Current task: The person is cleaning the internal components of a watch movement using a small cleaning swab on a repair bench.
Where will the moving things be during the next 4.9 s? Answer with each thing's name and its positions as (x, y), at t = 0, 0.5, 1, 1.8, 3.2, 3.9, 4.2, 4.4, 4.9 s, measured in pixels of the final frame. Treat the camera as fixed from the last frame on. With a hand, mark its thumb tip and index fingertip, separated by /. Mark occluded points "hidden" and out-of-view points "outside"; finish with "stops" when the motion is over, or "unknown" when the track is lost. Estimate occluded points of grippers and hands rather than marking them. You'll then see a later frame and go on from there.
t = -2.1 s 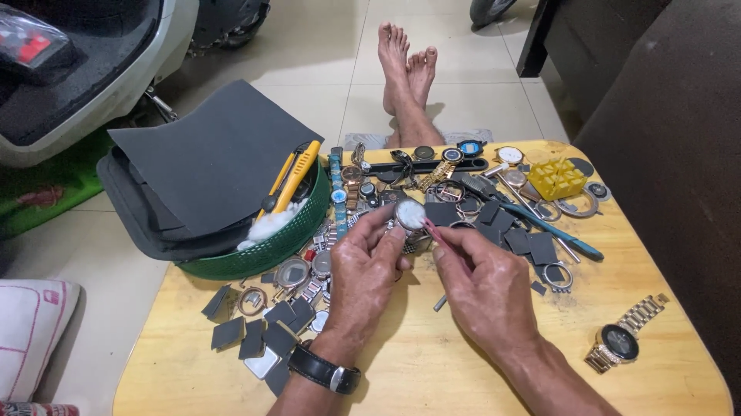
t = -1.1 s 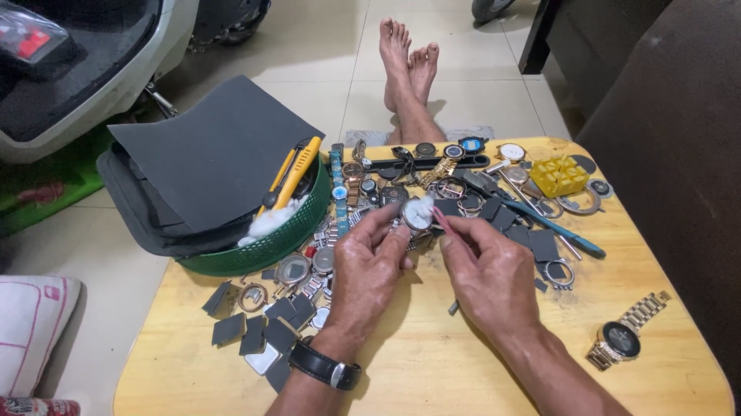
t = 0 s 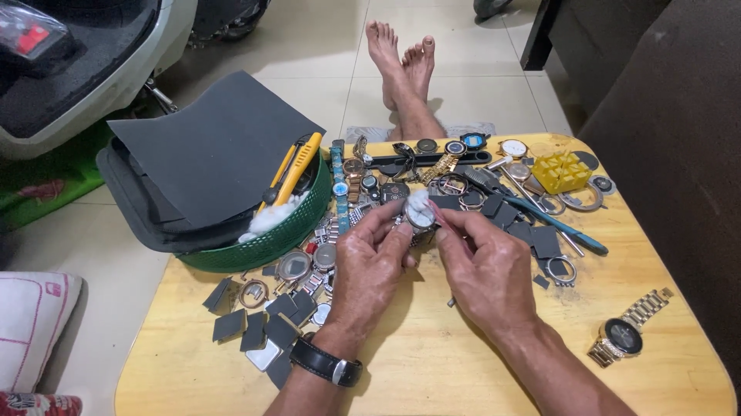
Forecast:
right hand: (441, 237)/(439, 212) (439, 244)/(435, 223) (434, 234)/(432, 212) (443, 236)/(445, 215) (449, 239)/(444, 219) (447, 244)/(445, 224) (441, 247)/(435, 227) (447, 238)/(442, 218) (439, 243)/(436, 223)

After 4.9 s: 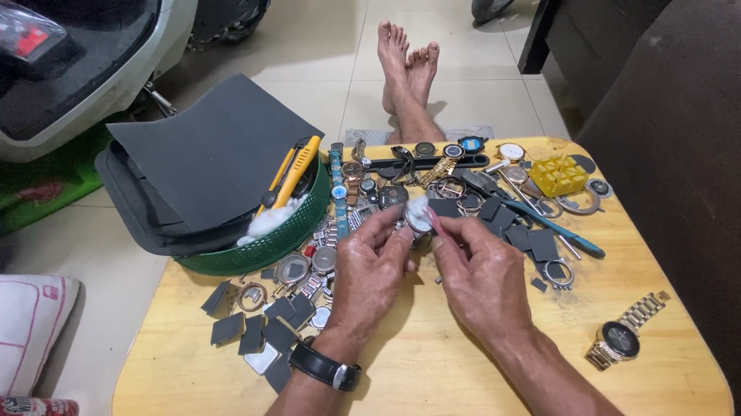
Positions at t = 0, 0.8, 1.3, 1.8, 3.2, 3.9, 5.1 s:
red tweezers with cotton swab: (433, 220) (432, 223) (430, 225) (432, 227) (432, 235) (439, 224) (433, 218)
right hand: (439, 246)/(436, 226) (438, 250)/(435, 229) (437, 252)/(434, 234) (436, 249)/(434, 229) (444, 261)/(437, 236) (452, 251)/(446, 231) (442, 245)/(435, 221)

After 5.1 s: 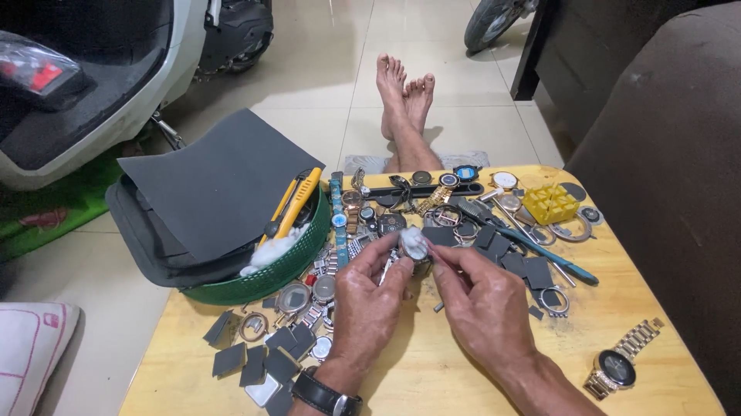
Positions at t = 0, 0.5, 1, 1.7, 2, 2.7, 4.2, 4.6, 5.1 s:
right hand: (438, 274)/(431, 250) (445, 287)/(439, 266) (441, 282)/(436, 261) (442, 273)/(434, 253) (443, 275)/(434, 255) (435, 270)/(431, 247) (447, 270)/(442, 249) (444, 279)/(437, 257) (443, 275)/(435, 256)

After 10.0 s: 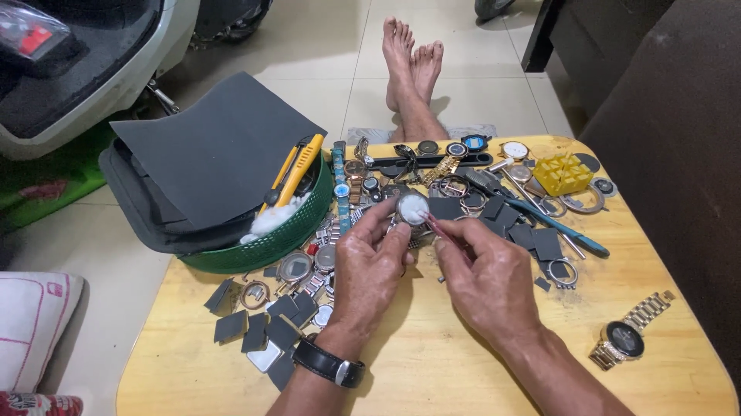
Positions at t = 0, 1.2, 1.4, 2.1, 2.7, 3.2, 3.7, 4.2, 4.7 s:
red tweezers with cotton swab: (432, 223) (431, 228) (444, 211) (433, 219) (437, 215) (429, 226) (430, 224) (428, 224) (440, 219)
right hand: (444, 246)/(435, 228) (445, 251)/(436, 234) (456, 235)/(447, 217) (435, 237)/(431, 216) (445, 241)/(440, 221) (440, 248)/(429, 229) (439, 251)/(433, 230) (441, 252)/(434, 233) (452, 246)/(445, 226)

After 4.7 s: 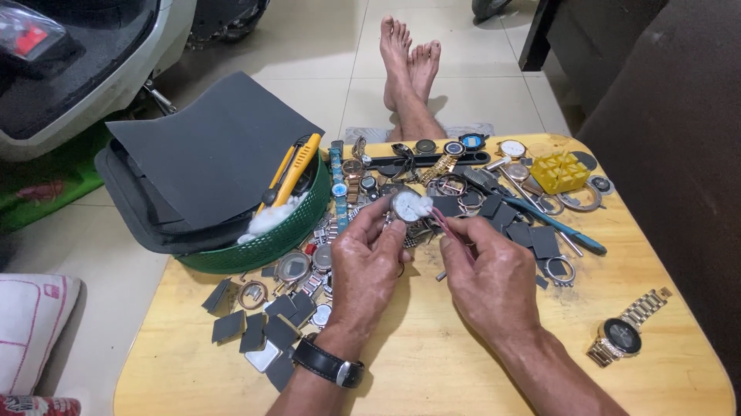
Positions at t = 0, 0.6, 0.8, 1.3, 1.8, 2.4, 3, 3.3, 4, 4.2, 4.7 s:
red tweezers with cotton swab: (439, 217) (427, 228) (427, 225) (446, 204) (428, 230) (439, 207) (432, 218) (437, 209) (432, 219) (436, 210) (426, 219)
right hand: (450, 244)/(444, 224) (437, 255)/(429, 237) (437, 250)/(430, 231) (454, 226)/(448, 210) (443, 251)/(432, 234) (451, 228)/(442, 211) (441, 239)/(433, 220) (446, 231)/(440, 213) (443, 246)/(435, 226) (444, 232)/(439, 213) (439, 240)/(429, 223)

